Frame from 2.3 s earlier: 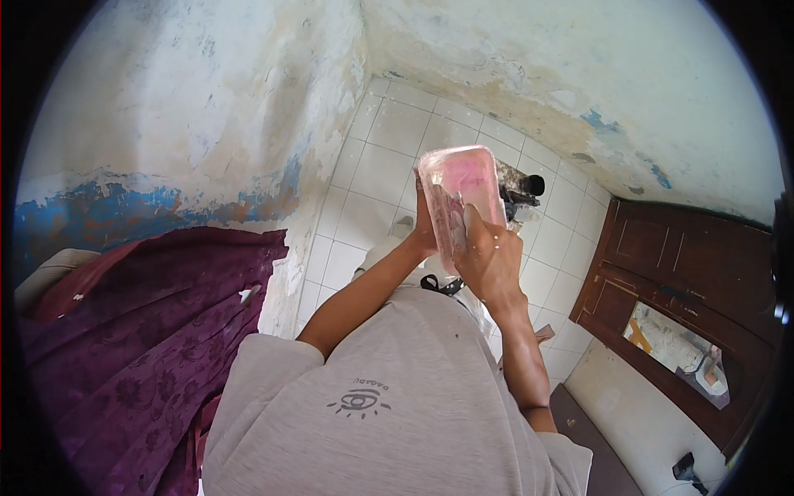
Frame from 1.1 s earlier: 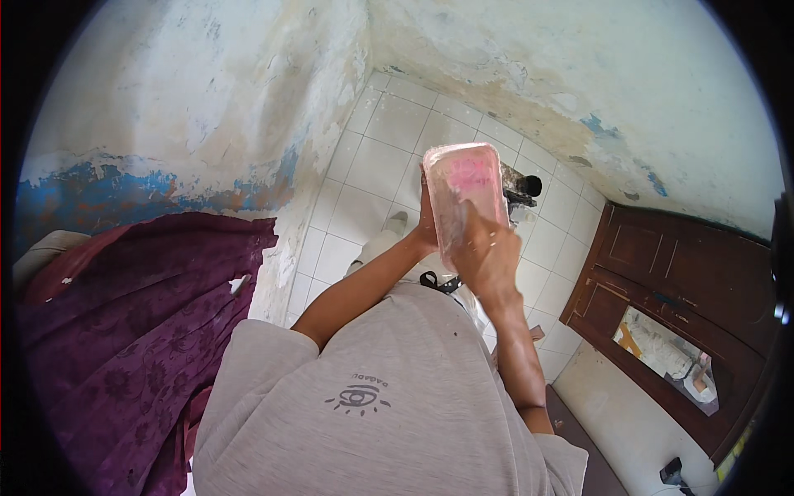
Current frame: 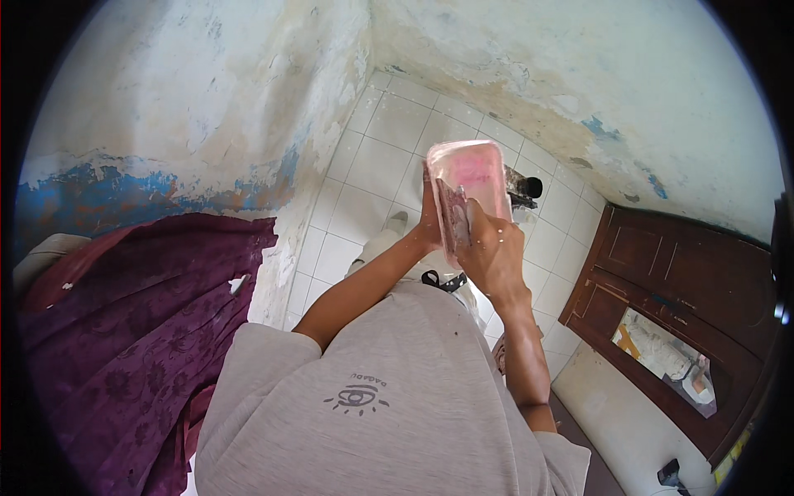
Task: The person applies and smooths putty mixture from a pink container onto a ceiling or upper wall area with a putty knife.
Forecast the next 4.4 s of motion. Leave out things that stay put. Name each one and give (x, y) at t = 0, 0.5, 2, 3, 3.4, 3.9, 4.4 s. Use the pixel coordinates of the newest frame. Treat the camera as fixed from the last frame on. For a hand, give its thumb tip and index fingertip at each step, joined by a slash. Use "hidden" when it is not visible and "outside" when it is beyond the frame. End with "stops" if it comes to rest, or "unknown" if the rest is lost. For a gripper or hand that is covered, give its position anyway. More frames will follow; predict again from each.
putty knife: (455, 212) (463, 209) (473, 207) (486, 206) (470, 214) (476, 216) (480, 214)
right hand: (470, 228)/(466, 203) (479, 234)/(479, 201) (477, 227)/(478, 194) (483, 234)/(488, 210) (481, 239)/(486, 210) (483, 241)/(484, 208) (492, 237)/(496, 210)

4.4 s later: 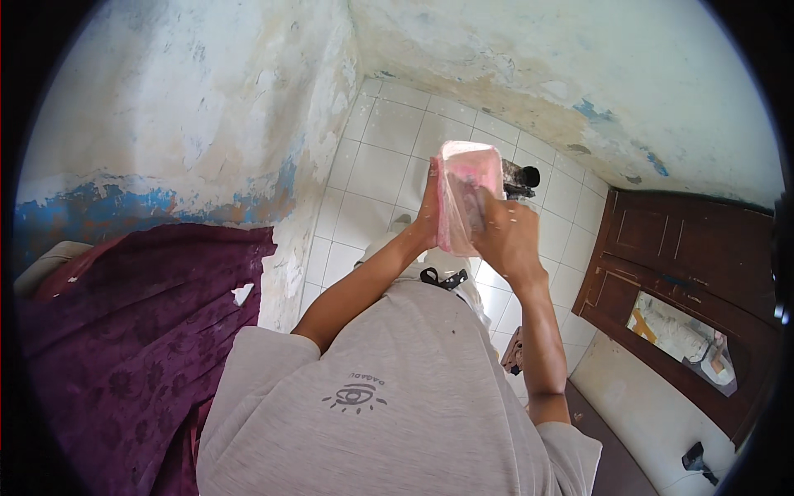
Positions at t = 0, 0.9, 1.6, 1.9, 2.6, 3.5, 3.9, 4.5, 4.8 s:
putty knife: (466, 202) (482, 199) (505, 185) (508, 193) (479, 190) (462, 206) (465, 209) (460, 201) (481, 194)
left hand: (428, 156)/(484, 167) (410, 161)/(470, 153) unknown
right hand: (482, 224)/(483, 196) (487, 210)/(493, 207) (516, 194)/(520, 187) (506, 213)/(516, 184) (481, 215)/(482, 191) (477, 223)/(473, 204) (469, 226)/(475, 200) (470, 218)/(472, 199) (484, 211)/(488, 192)

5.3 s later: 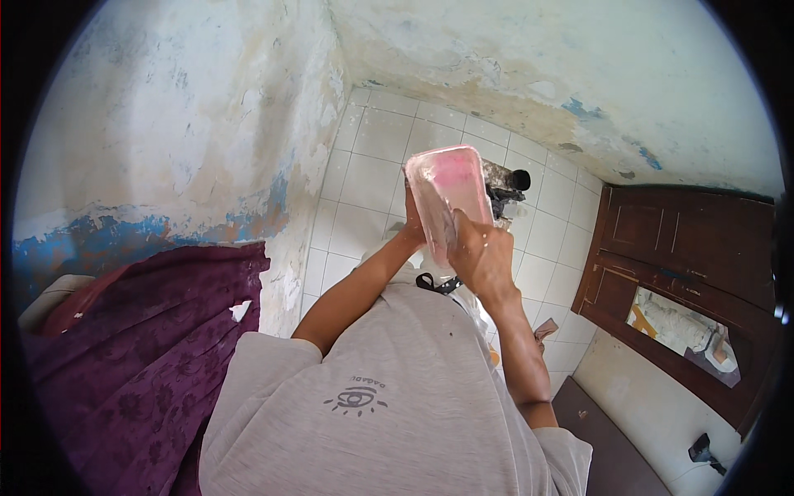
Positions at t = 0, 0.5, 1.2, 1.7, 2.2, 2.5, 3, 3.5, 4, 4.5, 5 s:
pink plastic container: (449, 206) (454, 207) (458, 206) (461, 208) (469, 214) (468, 217) (470, 221) (469, 218) (465, 212) stops
putty knife: (444, 221) (454, 218) (453, 214) (452, 207) (465, 203) (472, 205) (469, 204) (467, 198) (462, 199) stops
left hand: (416, 175)/(449, 164) (420, 174)/(457, 165) (409, 173)/(458, 169) (413, 168)/(467, 167) (432, 172)/(477, 176) (434, 173)/(479, 177) (438, 172)/(478, 172) (434, 173)/(479, 172) stops
right hand: (457, 236)/(457, 218) (469, 240)/(468, 216) (466, 233)/(466, 219) (466, 221)/(468, 213) (477, 220)/(484, 208) (477, 220)/(484, 213) (471, 217)/(478, 210) (476, 208)/(485, 208) (471, 212)/(477, 209) (470, 217)/(479, 218) (464, 217)/(472, 213)

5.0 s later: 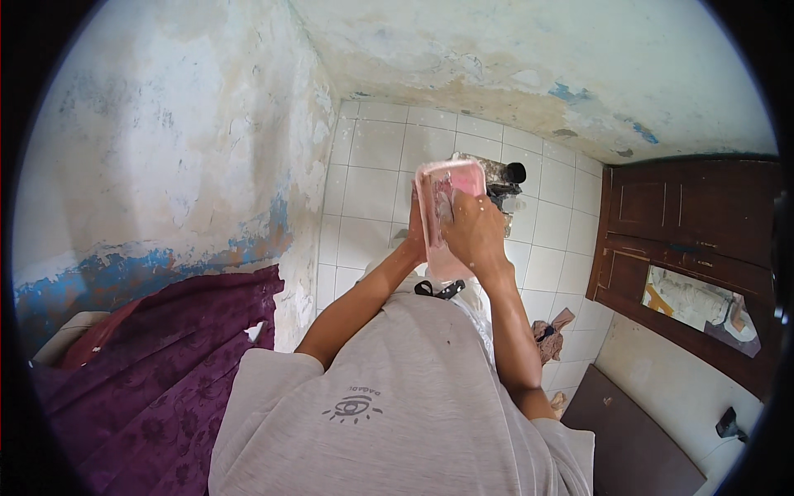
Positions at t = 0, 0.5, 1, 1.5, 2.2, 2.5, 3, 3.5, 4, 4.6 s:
pink plastic container: (452, 217) (448, 217) (456, 219) (461, 226) (464, 228) (462, 224) (461, 224) (461, 224) stops
right hand: (451, 219)/(459, 214) (447, 221)/(453, 217) (457, 218)/(466, 213) (454, 220)/(462, 217) (462, 219)/(469, 219) (460, 235)/(465, 232) (459, 232)/(464, 223) (458, 226)/(465, 219) stops

